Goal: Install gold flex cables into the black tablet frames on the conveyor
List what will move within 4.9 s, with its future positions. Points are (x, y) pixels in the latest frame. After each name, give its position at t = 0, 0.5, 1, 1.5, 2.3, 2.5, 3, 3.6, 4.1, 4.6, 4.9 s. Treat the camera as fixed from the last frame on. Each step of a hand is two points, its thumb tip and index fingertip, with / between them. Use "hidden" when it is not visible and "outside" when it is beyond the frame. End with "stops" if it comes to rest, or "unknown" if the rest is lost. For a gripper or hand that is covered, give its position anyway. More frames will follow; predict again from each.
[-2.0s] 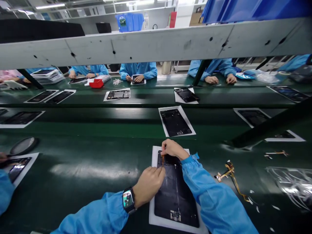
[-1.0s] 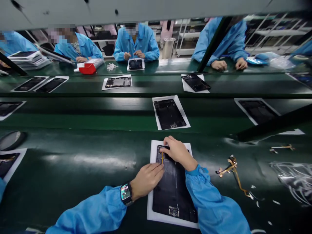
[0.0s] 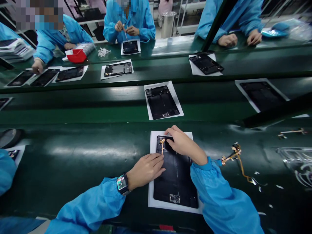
black tablet frame on white sheet: (175, 172) (175, 172) (175, 172) (175, 172) (175, 172) (175, 172) (175, 172) (166, 153) (156, 99) (153, 98) (153, 98)
black tablet frame on white sheet: (162, 102) (162, 102) (162, 102) (162, 102) (162, 102) (162, 102) (162, 102) (162, 102) (162, 102) (128, 103) (123, 104)
gold flex cable: (162, 149) (164, 149) (167, 150) (170, 148) (170, 148) (171, 149) (169, 147) (155, 139) (150, 116) (145, 95) (145, 95)
gold flex cable: (230, 157) (230, 157) (230, 157) (230, 157) (230, 157) (230, 157) (230, 157) (228, 158) (225, 151) (214, 157) (216, 156)
left hand: (163, 169)/(164, 162) (159, 172)/(164, 163) (157, 176)/(162, 166) (152, 171)/(155, 162) (155, 176)/(156, 159) (155, 176)/(156, 159) (155, 178)/(156, 160) (165, 124)/(163, 124) (160, 91)/(158, 88) (129, 119)/(131, 119) (128, 118)/(131, 119)
right hand: (170, 139)/(165, 136) (176, 156)/(180, 159) (170, 166)/(166, 164) (161, 165)/(159, 165) (157, 165)/(157, 166) (162, 165)/(163, 166) (160, 165)/(159, 164) (221, 163)/(222, 160) (229, 167)/(228, 162) (216, 170)/(215, 165) (224, 171)/(221, 164)

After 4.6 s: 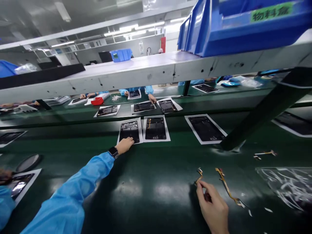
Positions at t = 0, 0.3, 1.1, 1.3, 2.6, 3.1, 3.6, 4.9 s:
black tablet frame on white sheet: (129, 132) (127, 132) (156, 201) (159, 206) stops
gold flex cable: (199, 177) (202, 178) (165, 206) (148, 188) (143, 181) (143, 181) (144, 180) (141, 185)
left hand: (130, 145)/(132, 145) (129, 143)/(131, 144) (171, 233)/(163, 191) (146, 203)/(148, 185) (144, 195)/(147, 193) (144, 197)/(148, 195) (145, 200)/(148, 195) (139, 205)/(145, 197)
right hand: (198, 186)/(198, 183) (204, 187)/(204, 182) (171, 201)/(168, 202) (150, 177)/(149, 180) (144, 176)/(146, 168) (145, 173)/(146, 168) (145, 173)/(147, 167) (152, 199)/(149, 198)

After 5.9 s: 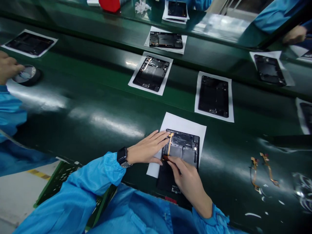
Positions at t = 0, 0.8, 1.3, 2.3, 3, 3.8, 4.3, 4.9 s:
black tablet frame on white sheet: (179, 164) (179, 164) (179, 164) (165, 147) (215, 101) (207, 97) stops
black tablet frame on white sheet: (214, 96) (214, 96) (214, 96) (214, 96) (214, 96) (206, 92) (180, 162) (180, 165)
gold flex cable: (170, 146) (170, 145) (168, 143) (159, 132) (216, 89) (203, 86) stops
gold flex cable: (254, 174) (254, 174) (254, 174) (229, 164) (250, 168) (224, 194) (206, 205) (177, 141)
left hand: (162, 164)/(173, 139) (162, 165)/(173, 141) (165, 162)/(173, 140) (189, 118)/(188, 119) (234, 85)/(234, 79) (190, 110)/(188, 111) (183, 203)/(183, 197) (169, 150)/(174, 146)
right hand: (171, 164)/(168, 159) (174, 161)/(171, 159) (176, 159)/(173, 155) (253, 156)/(250, 158) (269, 171)/(256, 170) (233, 197)/(227, 196) outside/(250, 232) (181, 134)/(179, 135)

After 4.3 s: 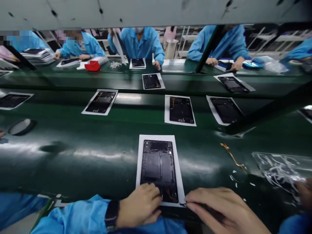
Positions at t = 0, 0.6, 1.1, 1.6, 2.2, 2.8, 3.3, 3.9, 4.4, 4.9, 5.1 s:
gold flex cable: (175, 200) (147, 151) (146, 149) (146, 151) (148, 149) (148, 149) (148, 152) (144, 153) (143, 153) stops
left hand: (160, 208)/(159, 201) (144, 160)/(147, 155) (146, 161)/(148, 158) (145, 163)/(149, 160) (146, 166)/(150, 163) (146, 167)/(150, 163) (146, 167)/(150, 160) (139, 162)/(146, 155) (142, 172)/(145, 148) (143, 178)/(146, 149) unknown
right hand: (188, 202)/(182, 199) (150, 144)/(149, 145) (149, 144)/(150, 141) (150, 144)/(152, 141) (150, 144)/(153, 140) (150, 144)/(153, 140) (161, 142)/(155, 143) (154, 168)/(150, 166) (148, 168)/(146, 168) stops

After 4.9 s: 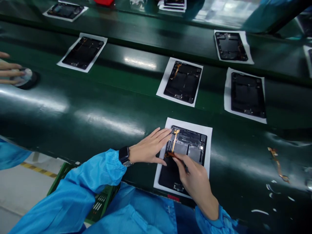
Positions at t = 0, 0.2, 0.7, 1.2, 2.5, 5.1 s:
gold flex cable: (174, 142) (173, 143) (173, 143) (175, 142) (182, 146) hidden
right hand: (176, 159)/(173, 155) (174, 160)/(171, 156) (191, 165)/(183, 158) (171, 158)/(166, 154) outside unknown

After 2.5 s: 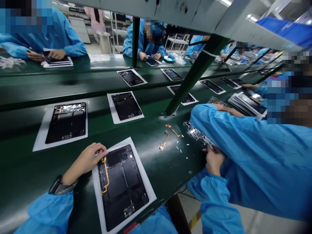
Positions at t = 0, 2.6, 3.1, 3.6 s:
black tablet frame on white sheet: (122, 185) hidden (66, 121) (66, 121)
black tablet frame on white sheet: (126, 105) (126, 105) (105, 110) (101, 112)
gold flex cable: (106, 175) hidden (51, 115) (51, 115)

